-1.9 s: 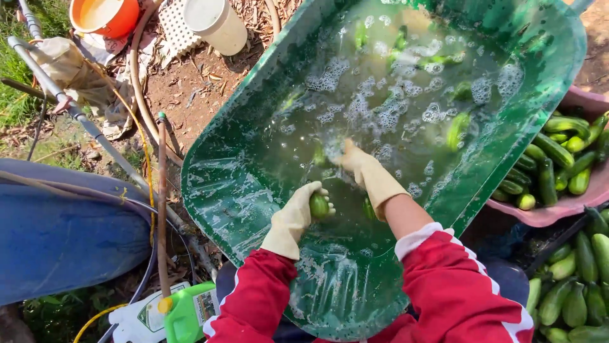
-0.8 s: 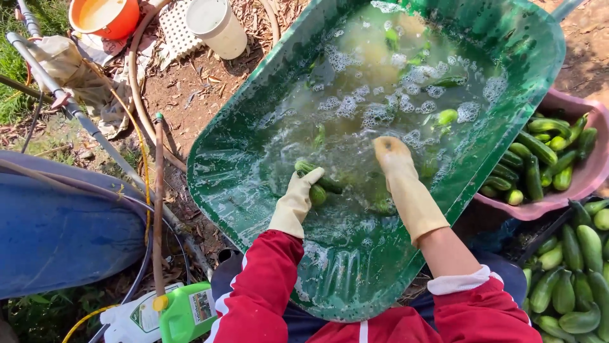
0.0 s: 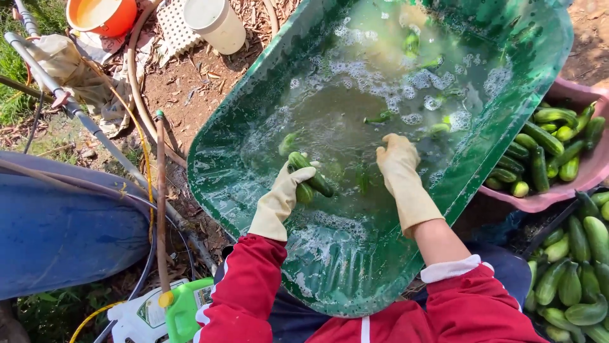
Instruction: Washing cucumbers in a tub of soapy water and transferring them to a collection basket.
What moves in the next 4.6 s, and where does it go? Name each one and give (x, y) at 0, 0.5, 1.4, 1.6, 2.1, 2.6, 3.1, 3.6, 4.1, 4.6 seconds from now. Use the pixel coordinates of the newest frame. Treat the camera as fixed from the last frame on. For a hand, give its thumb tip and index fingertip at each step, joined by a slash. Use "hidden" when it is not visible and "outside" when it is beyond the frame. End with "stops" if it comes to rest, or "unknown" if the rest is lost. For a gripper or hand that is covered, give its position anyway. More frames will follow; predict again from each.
short plump green cucumber: (304, 192) (311, 204) (310, 198) (308, 195) (301, 200) (310, 209) (315, 196) (360, 207) (331, 205) (337, 224)
bunch of green cucumbers: (312, 174) (323, 191) (322, 183) (321, 182) (318, 180) (321, 190) (318, 170) (367, 177) (529, 229) (579, 161)
left hand: (316, 170)/(306, 157) (328, 180)/(319, 179) (312, 176)/(312, 164) (311, 170)/(310, 163) (304, 173)/(315, 160) (316, 184)/(323, 167) (324, 173)/(316, 161) (391, 161)/(376, 155) (326, 167)/(342, 172) (331, 188)/(342, 187)
right hand: (381, 151)/(383, 146) (386, 201)/(392, 192) (365, 161)/(369, 163) (361, 151)/(357, 154) (341, 190)/(331, 168) (334, 182)/(330, 189) (316, 188)/(323, 159) (360, 192)/(365, 162) (533, 227)/(541, 216) outside

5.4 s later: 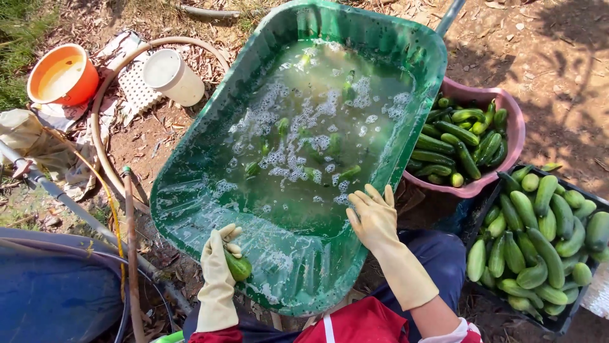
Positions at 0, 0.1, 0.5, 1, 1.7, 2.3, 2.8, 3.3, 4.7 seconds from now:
short plump green cucumber: (238, 266) (237, 267) (236, 268) (236, 268) (238, 267) (238, 267) (237, 267) (239, 267) (451, 198)
left hand: (216, 229)/(233, 225) (212, 232)/(230, 226) (210, 234)/(229, 227) (210, 235)/(229, 227) (211, 235)/(230, 227) (213, 235)/(231, 227) (213, 235)/(230, 228) (213, 235)/(231, 228) (327, 210)/(319, 198)
right hand: (349, 208)/(349, 196) (350, 208)/(350, 196) (352, 205)/(351, 198) (354, 206)/(354, 199) (355, 207)/(356, 199) (354, 206)/(357, 199) (355, 205)/(356, 200) (356, 205)/(356, 200) (457, 192)/(441, 182)

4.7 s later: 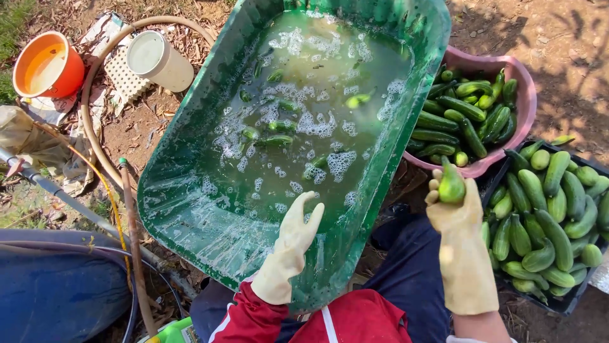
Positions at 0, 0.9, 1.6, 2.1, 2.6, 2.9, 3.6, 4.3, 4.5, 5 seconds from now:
dark green cucumber: hidden (278, 183) (277, 186) (276, 191) (283, 171) (462, 135) (500, 137) stops
glossy green cucumber: hidden hidden hidden hidden hidden hidden hidden (281, 161) (268, 175) (283, 184)
left hand: (318, 204)/(310, 191) (265, 177)/(283, 183) (267, 179)/(280, 189) (263, 179)/(275, 181) (279, 167)/(284, 168) (304, 161)/(296, 160) (303, 177)/(323, 162) (272, 152)/(282, 156) (260, 168)/(277, 173) (268, 177)/(285, 183)
right hand: (458, 176)/(440, 167) (329, 195)/(328, 180) (273, 181)/(294, 158) (294, 163)/(285, 169) (283, 184)/(284, 161) (459, 134)/(460, 127) (395, 70)/(392, 61) (283, 140)/(296, 149) (322, 144)/(328, 148) (289, 153)/(291, 141)

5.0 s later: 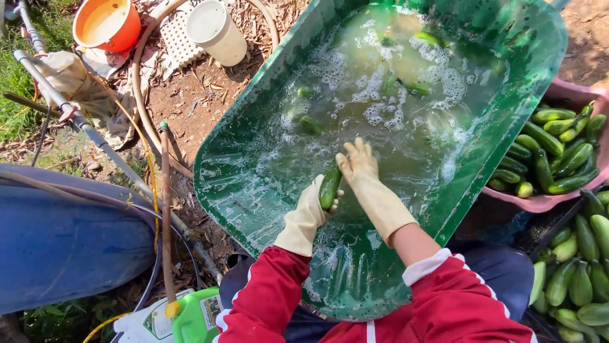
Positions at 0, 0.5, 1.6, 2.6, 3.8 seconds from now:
glossy green cucumber: (330, 186) (316, 180) (356, 142) hidden hidden
left hand: (317, 176)/(332, 185) (310, 166)/(310, 168) (353, 172)/(334, 150) (311, 191)/(301, 176) (336, 180)/(337, 178)
right hand: (343, 156)/(346, 144) (362, 148)/(358, 149) (357, 151)/(363, 133) (417, 68)/(422, 50) (344, 180)/(349, 163)

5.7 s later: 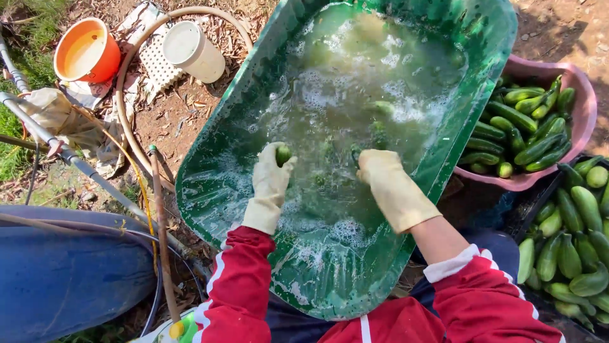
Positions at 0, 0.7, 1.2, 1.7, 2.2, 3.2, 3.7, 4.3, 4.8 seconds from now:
green cucumber: (283, 155) (292, 159) (300, 163) (301, 169) (492, 175) hidden hidden hidden hidden
long dark green cucumber: (357, 156) (350, 158) (343, 160) (355, 166) (494, 150) hidden hidden hidden hidden
small green cucumber: hidden hidden hidden hidden hidden hidden (272, 147) (301, 149) (304, 160)
pale-tipped green cucumber: hidden hidden hidden hidden hidden hidden (342, 162) (337, 137) (345, 145)
left hand: (291, 162)/(283, 149) (320, 199)/(312, 187) (299, 171)/(295, 161) (288, 170)/(298, 179) (372, 163)/(358, 146) (345, 146)/(341, 118) (286, 143)/(278, 151) (313, 144)/(304, 144) (317, 171)/(303, 163)
right hand: (349, 171)/(363, 171) (344, 199)/(354, 178) (326, 164)/(328, 149) (346, 166)/(343, 156) (510, 155)/(504, 135) (510, 102)/(516, 97) (349, 156)/(346, 153) (333, 152)/(337, 142) (341, 165)/(344, 149)

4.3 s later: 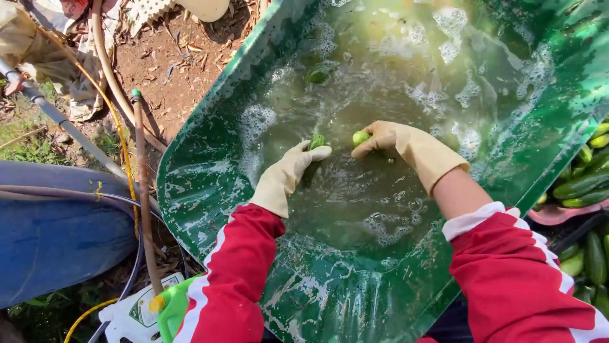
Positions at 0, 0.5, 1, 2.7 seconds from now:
small green cucumber: (315, 148) (321, 177) (320, 199) hidden
pale-tipped green cucumber: (362, 139) (374, 165) (396, 184) hidden
left hand: (332, 147)/(319, 140) (335, 197)/(319, 178) (323, 209)/(315, 192) (395, 234)/(389, 210)
right hand: (354, 159)/(359, 143) (366, 192)/(372, 165) (386, 199)/(396, 184) outside

